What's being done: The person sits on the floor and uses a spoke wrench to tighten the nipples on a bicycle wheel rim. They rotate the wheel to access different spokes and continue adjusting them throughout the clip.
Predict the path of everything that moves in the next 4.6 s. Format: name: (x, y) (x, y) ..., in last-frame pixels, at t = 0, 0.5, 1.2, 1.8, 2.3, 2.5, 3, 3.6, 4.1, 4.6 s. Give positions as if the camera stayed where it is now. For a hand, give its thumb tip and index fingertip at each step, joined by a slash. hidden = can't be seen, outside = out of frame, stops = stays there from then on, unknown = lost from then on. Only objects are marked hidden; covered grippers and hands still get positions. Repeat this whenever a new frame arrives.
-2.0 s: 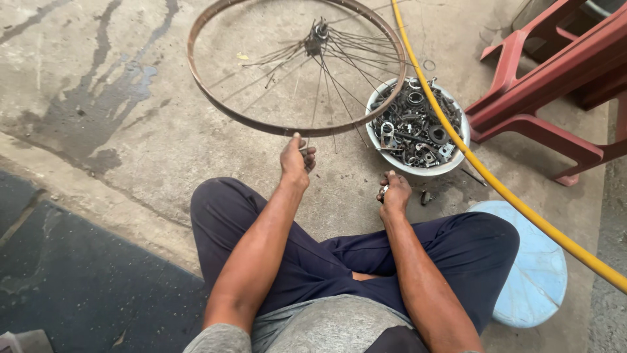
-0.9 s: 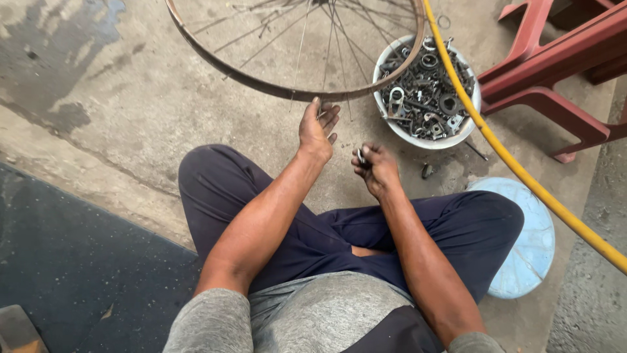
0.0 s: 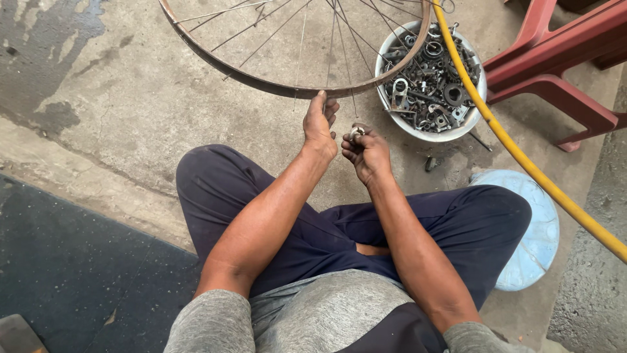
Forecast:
round metal spoke wrench: (357, 134) (357, 119) (359, 133) (358, 117) (358, 131) (356, 137) (358, 116) (358, 133) (361, 115) (356, 123)
right hand: (358, 135)/(355, 128) (362, 118)/(361, 109) (361, 130)/(359, 123) (362, 114)/(362, 107) (359, 131)/(353, 124) (360, 137)/(355, 131) (359, 121)/(362, 106) (361, 134)/(356, 125) (361, 117)/(361, 103) (360, 123)/(356, 118)

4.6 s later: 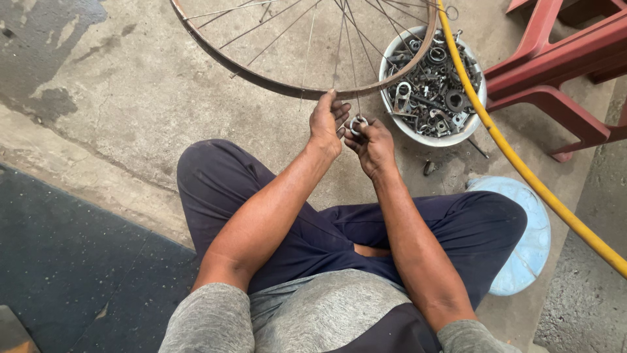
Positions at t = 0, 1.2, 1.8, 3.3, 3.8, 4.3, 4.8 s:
round metal spoke wrench: (359, 125) (363, 120) (365, 120) (370, 131) (368, 120) (360, 126) (363, 124)
left hand: (331, 92)/(341, 101) (334, 92)/(343, 100) (337, 98)/(344, 102) (365, 96)/(366, 99) (365, 96)/(370, 105) (364, 94)/(367, 106) (364, 96)/(362, 103)
right hand: (362, 124)/(359, 119) (365, 123)/(362, 123) (366, 122)/(366, 121) (371, 133)/(369, 126) (373, 123)/(369, 115) (372, 126)/(366, 124) (374, 117)/(366, 118)

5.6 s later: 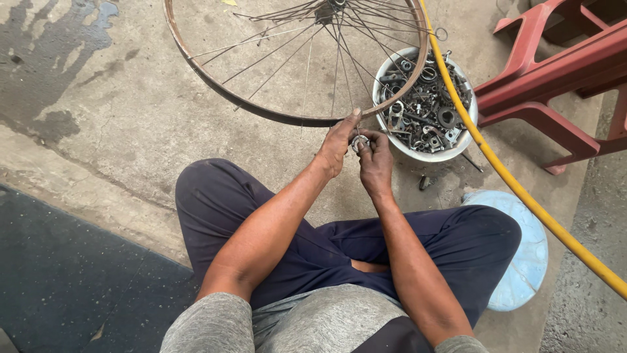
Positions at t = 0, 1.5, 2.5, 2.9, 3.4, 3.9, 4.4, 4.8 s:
round metal spoke wrench: (361, 144) (360, 143) (359, 167) (363, 156) (366, 149) stops
left hand: (356, 112)/(359, 117) (356, 108)/(358, 116) (343, 114)/(346, 120) (321, 117)/(332, 124) stops
right hand: (361, 142)/(364, 134) (365, 147)/(363, 142) (362, 161)/(358, 156) (370, 153)/(369, 144) (369, 150)/(370, 140) (371, 151)/(369, 141) stops

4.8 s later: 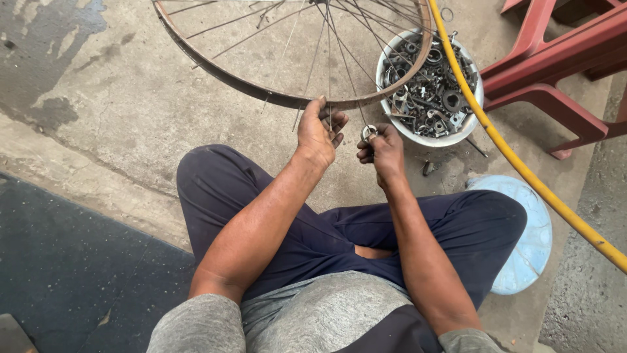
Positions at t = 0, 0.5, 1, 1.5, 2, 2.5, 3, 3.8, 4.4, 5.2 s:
rusty spoked bicycle wheel: (294, 27) (288, 25) (290, 19) (294, 20) (293, 18) (294, 18) (293, 20) outside (309, 3) (309, 7)
left hand: (321, 97)/(330, 108) (367, 127)/(371, 132) (364, 112)/(373, 120) (364, 118)/(369, 121) (361, 121)/(370, 122) (365, 115)/(369, 123) (366, 111)/(368, 124) (372, 113)/(381, 117) (366, 112)/(375, 122) (362, 111)/(370, 119)
right hand: (372, 136)/(370, 129) (375, 133)/(377, 126) (374, 132)/(375, 124) (374, 134)/(373, 128) (371, 128)/(361, 132) (371, 127)/(366, 119) (381, 124)/(366, 128) (391, 121)/(376, 125) (373, 127)/(362, 125) (369, 139)/(364, 136)

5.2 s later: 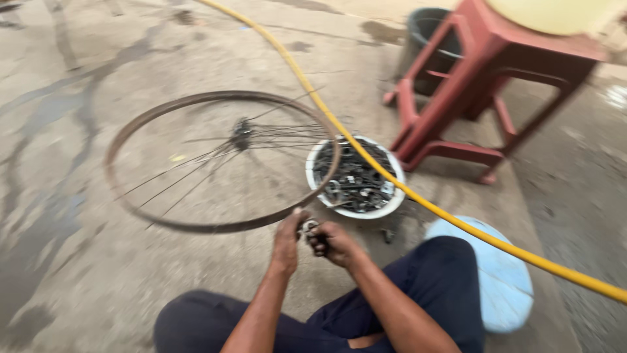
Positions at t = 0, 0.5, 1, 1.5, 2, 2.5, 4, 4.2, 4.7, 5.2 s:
rusty spoked bicycle wheel: (224, 159) (237, 151) (265, 157) (267, 159) (273, 160) (275, 159) (271, 153) stops
round metal spoke wrench: (310, 229) (322, 229) (309, 230) (308, 234) (308, 236) (310, 238) (310, 242) (308, 242) (309, 238) (315, 242)
left hand: (295, 211)/(307, 214) (308, 208)/(320, 211) (290, 216)/(302, 215) (291, 217)/(306, 218) (288, 217)/(303, 221) (285, 217)/(302, 222) (288, 216)/(300, 219) (288, 216)/(301, 217) (290, 219)/(304, 225) (291, 221)/(304, 223)
right hand: (313, 230)/(308, 229) (326, 224)/(318, 225) (303, 225)/(300, 228) (305, 241)/(304, 230) (310, 247)/(307, 238) (307, 248)/(306, 230) (310, 245)/(308, 247) (308, 248)/(308, 247) (316, 239)/(306, 235) (318, 239)/(310, 241)

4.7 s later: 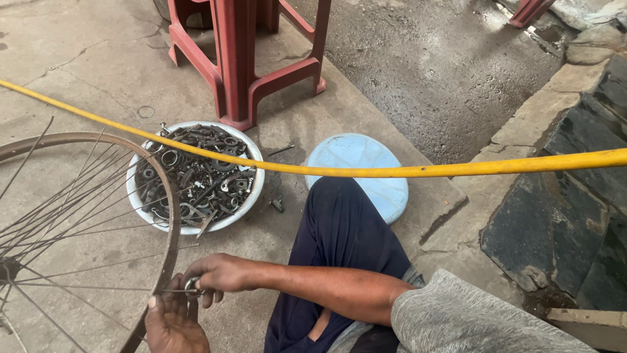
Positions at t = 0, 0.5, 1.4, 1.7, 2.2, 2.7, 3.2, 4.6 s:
rusty spoked bicycle wheel: (44, 255) (48, 251) (49, 248) (47, 248) (49, 238) (54, 232) (26, 244) outside
round metal spoke wrench: (193, 286) (201, 288) (206, 286) (207, 285) (207, 284) (210, 283) (203, 284) (167, 286)
left hand: (148, 300)/(174, 284) (153, 297)/(174, 279) (175, 287)/(185, 282) (191, 285)/(185, 277) (191, 289)/(184, 277) (182, 282)/(188, 277) (171, 281)/(192, 271) (125, 300)/(138, 277)
right hand: (200, 283)/(189, 284) (202, 284)/(194, 292) (207, 289)/(211, 286) (209, 289)/(212, 283) (210, 262)/(204, 297) (202, 267)/(204, 280) (197, 270)/(195, 278) (140, 275)/(138, 288)

